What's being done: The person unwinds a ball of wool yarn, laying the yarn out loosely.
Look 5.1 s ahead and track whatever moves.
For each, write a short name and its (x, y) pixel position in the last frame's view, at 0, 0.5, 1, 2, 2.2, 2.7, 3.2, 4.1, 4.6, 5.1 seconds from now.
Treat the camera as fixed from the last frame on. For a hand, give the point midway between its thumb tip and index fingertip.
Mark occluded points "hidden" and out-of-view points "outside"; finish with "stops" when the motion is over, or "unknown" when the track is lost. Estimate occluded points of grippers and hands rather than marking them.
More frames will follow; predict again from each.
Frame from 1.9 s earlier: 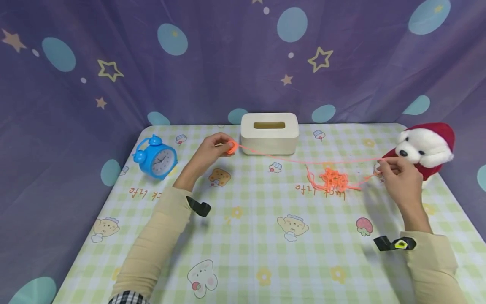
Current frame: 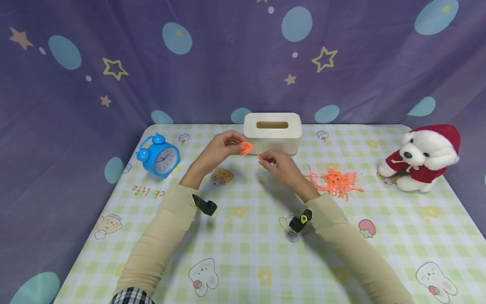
right hand: (254, 159) (278, 146) (310, 143) (355, 144) (360, 145) (368, 147) (378, 151) (369, 163) (355, 175) (320, 156)

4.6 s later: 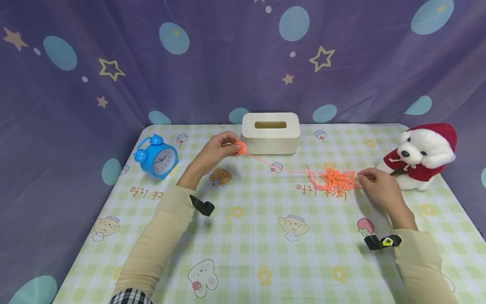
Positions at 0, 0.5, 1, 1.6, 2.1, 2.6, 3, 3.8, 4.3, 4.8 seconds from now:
right hand: (353, 174) (318, 155) (264, 158) (256, 160) (279, 149) (295, 148) (313, 145) (351, 147) (369, 151) (361, 160)

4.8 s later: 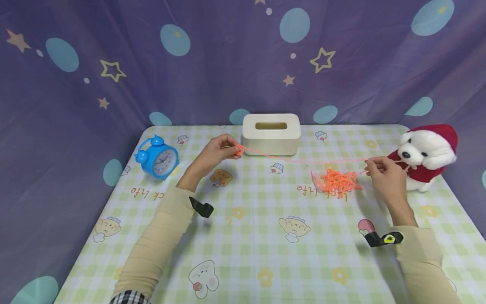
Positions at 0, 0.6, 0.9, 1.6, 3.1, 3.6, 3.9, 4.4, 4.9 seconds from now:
right hand: (362, 161) (350, 170) (351, 165) (296, 151) (280, 149) (287, 150) (295, 148) (309, 145) (321, 143)

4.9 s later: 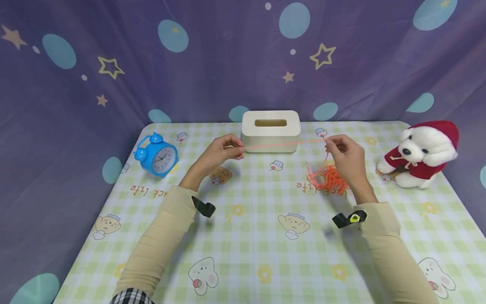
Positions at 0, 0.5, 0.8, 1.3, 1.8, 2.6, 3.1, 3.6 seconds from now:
orange wool yarn ball: (242, 151) (243, 151) (243, 149) (243, 151) (241, 157) (233, 160) (232, 164) (230, 168)
left hand: (238, 148) (237, 147) (238, 147) (237, 151) (234, 157) (226, 161) (225, 164) (223, 166)
right hand: (320, 140) (328, 139) (331, 139) (338, 138) (337, 140) (323, 154) (319, 158) (315, 163)

